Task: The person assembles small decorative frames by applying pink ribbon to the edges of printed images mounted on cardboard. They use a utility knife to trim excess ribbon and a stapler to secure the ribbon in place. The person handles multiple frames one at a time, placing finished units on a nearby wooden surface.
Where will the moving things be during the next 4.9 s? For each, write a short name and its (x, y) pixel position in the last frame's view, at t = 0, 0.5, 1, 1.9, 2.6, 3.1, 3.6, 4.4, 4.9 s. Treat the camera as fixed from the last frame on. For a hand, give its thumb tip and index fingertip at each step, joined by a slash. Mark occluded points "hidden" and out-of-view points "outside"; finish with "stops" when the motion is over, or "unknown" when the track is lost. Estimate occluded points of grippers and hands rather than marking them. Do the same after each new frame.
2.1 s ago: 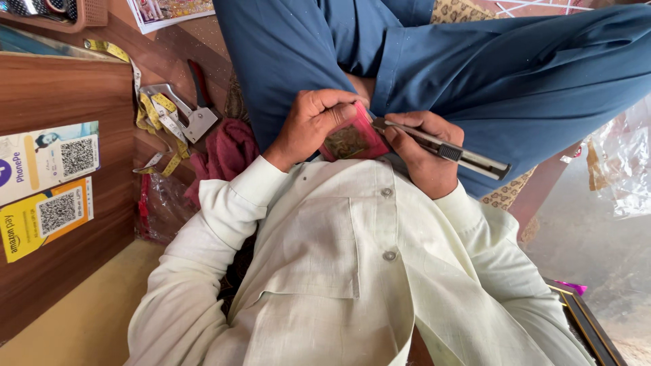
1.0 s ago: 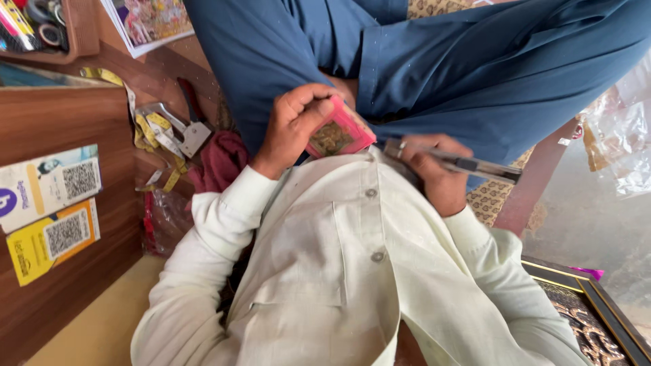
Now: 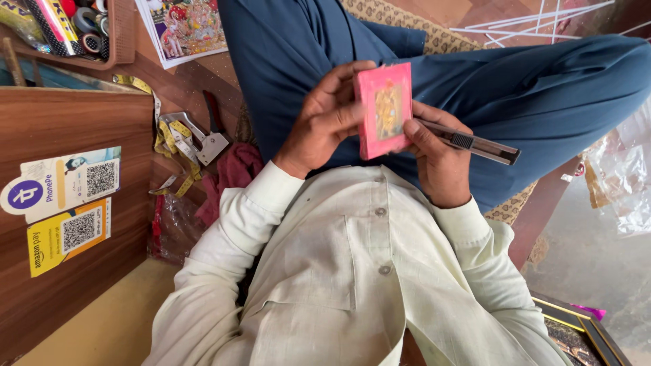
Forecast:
small pink-edged picture frame: (386, 110) (382, 107) (382, 99) (366, 96) (373, 94) (375, 101) (371, 104) (378, 118) (375, 107)
silver and black utility knife: (466, 141) (462, 127) (483, 121) (423, 103) (447, 92) (435, 127) (381, 153) (450, 105) (444, 109)
left hand: (363, 103)/(373, 65) (365, 90)/(392, 51) (388, 88)/(375, 49) (404, 87)/(358, 55) (387, 83)/(367, 59) (385, 89)/(366, 70) (368, 89)/(358, 72) (364, 72)/(383, 69) (377, 82)/(370, 66)
right hand: (410, 123)/(401, 104) (414, 118)/(398, 105) (421, 120)/(415, 111) (401, 124)/(402, 127) (396, 123)/(411, 113) (401, 119)/(412, 120) (393, 141)/(394, 118) (392, 137)/(394, 120) (396, 117)/(409, 119)

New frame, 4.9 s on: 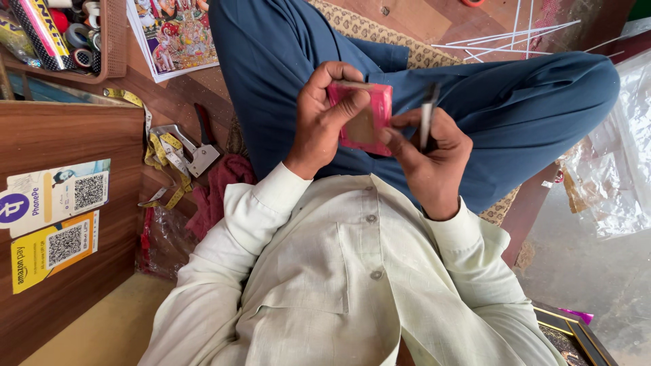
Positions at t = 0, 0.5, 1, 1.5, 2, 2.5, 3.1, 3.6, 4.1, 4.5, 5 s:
small pink-edged picture frame: (362, 118) (363, 117) (369, 115) (368, 103) (374, 103) (354, 104) (360, 84) (364, 83) (365, 90) (368, 83) (371, 103)
silver and black utility knife: (427, 120) (426, 100) (425, 119) (444, 89) (433, 95) (419, 85) (418, 85) (416, 98) (440, 83) (424, 76) (434, 91)
left hand: (363, 95)/(357, 80) (377, 106)/(364, 83) (383, 104)/(366, 86) (380, 104)/(368, 84) (379, 102)/(372, 81) (358, 78)/(343, 52) (365, 91)/(359, 70) (367, 89)/(357, 73) (356, 83)/(347, 57) (336, 55)/(376, 74) (358, 89)/(363, 80)
right hand: (382, 128)/(395, 130) (389, 127)/(397, 126) (391, 119)/(403, 124) (390, 107)/(403, 95) (389, 97)/(412, 99) (381, 109)/(385, 103) (378, 108)/(388, 114) (389, 109)/(392, 112) (399, 99)/(401, 91) (389, 95)/(394, 77) (392, 110)/(393, 105)

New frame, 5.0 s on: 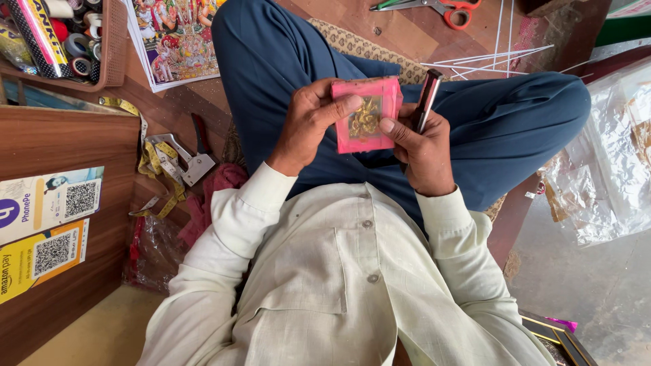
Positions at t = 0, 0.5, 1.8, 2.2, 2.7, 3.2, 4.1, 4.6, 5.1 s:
small pink-edged picture frame: (366, 115) (366, 111) (401, 124) (397, 125) (397, 121) (393, 125) (397, 117) (397, 121) (396, 127)
silver and black utility knife: (425, 105) (473, 118) (482, 146) (471, 145) (476, 135) (452, 150) (474, 117) (469, 122) (469, 128)
left hand: (354, 101)/(359, 93) (360, 108)/(362, 87) (392, 131)/(388, 113) (400, 133)/(398, 109) (382, 122)/(391, 105) (374, 120)/(380, 108) (381, 122)/(384, 98) (379, 129)/(380, 112) (377, 138)/(378, 125)
right hand: (386, 122)/(387, 117) (491, 102)/(435, 113) (405, 138)/(423, 117) (402, 135)/(415, 117) (406, 134)/(419, 116) (401, 134)/(417, 119) (414, 124)/(423, 109) (408, 129)/(416, 114) (407, 134)/(421, 119)

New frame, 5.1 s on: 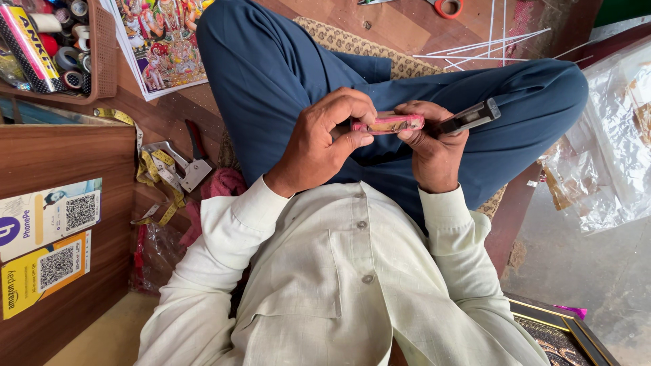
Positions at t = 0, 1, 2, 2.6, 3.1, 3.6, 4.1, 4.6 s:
small pink-edged picture frame: (388, 124) (384, 127) (380, 113) (378, 118) (381, 120) (377, 120) (374, 120) (370, 127)
silver and black utility knife: (463, 120) (445, 105) (456, 103) (462, 115) (461, 132) (459, 124) (457, 108) (417, 109)
left hand: (368, 136)/(367, 123) (369, 155)/(365, 130) (358, 124)/(353, 96) (345, 123)/(355, 116) (354, 119)/(355, 121) (358, 118)/(358, 120) (356, 111)/(365, 103) (353, 109)/(348, 106)
right hand: (400, 130)/(413, 114) (396, 126)/(395, 113) (393, 121)/(401, 100) (388, 127)/(401, 109) (391, 130)/(408, 113) (394, 125)/(407, 113) (391, 116)/(400, 107) (364, 134)/(369, 124)

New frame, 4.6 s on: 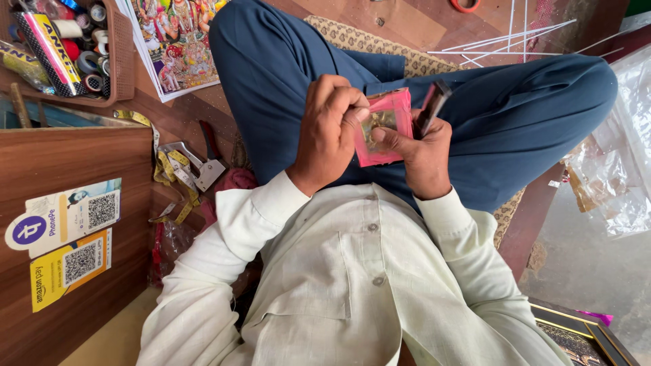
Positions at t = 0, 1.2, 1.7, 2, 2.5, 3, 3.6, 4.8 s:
small pink-edged picture frame: (382, 127) (405, 112) (405, 119) (408, 120) (388, 161) (392, 124) (366, 104) (366, 107)
silver and black utility knife: (431, 108) (471, 97) (460, 83) (464, 82) (435, 106) (431, 94) (383, 113) (405, 96)
pink ribbon tape strip: hidden hidden hidden hidden (384, 98) (402, 104) (373, 125) (350, 125)
left hand: (365, 109)/(360, 106) (368, 89)/(387, 78) (371, 103)/(366, 103) (373, 91)/(372, 91) (381, 73)/(382, 76) (409, 64)/(408, 64) (340, 116)/(341, 110) (303, 117)/(301, 110)
right hand: (377, 135)/(382, 123) (404, 114)/(410, 99) (411, 114)/(410, 104) (425, 114)/(408, 97) (408, 157)/(384, 134) (387, 129)/(393, 118) (374, 113)/(391, 111) (373, 124)/(385, 116)

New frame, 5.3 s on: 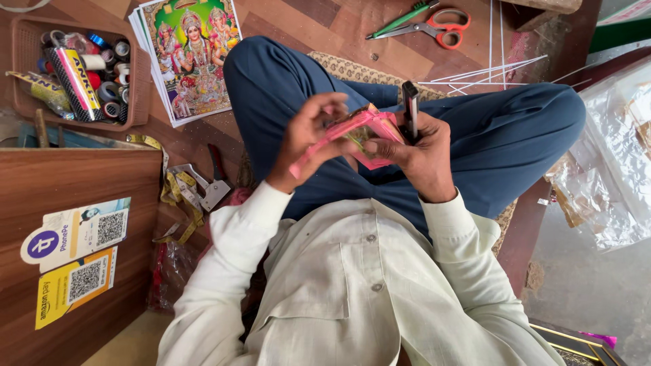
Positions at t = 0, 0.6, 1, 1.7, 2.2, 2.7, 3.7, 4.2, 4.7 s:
small pink-edged picture frame: (368, 137) (369, 146) (374, 148) (350, 85) (369, 97) (383, 105) (358, 113) (359, 119) (343, 96)
silver and black utility knife: (411, 112) (417, 108) (440, 129) (421, 102) (407, 99) (424, 100) (443, 100) (501, 104) (492, 89)
pink ribbon tape strip: (331, 139) (349, 163) (349, 142) (367, 145) (360, 151) (369, 144) (387, 142) (434, 144) (433, 95)
left hand: (348, 148)/(340, 106) (364, 143)/(368, 133) (365, 145)/(367, 129) (327, 99)/(327, 82) (359, 124)/(353, 95) (356, 145)/(369, 111) (329, 98)/(338, 104) (336, 91)/(334, 92) (315, 79)/(315, 75)
right hand: (370, 145)/(378, 129) (390, 124)/(388, 131) (408, 134)/(407, 137) (382, 135)/(372, 135) (357, 146)/(358, 142) (368, 136)/(364, 127) (395, 145)/(385, 133) (464, 152)/(459, 148) (426, 107)/(429, 98)

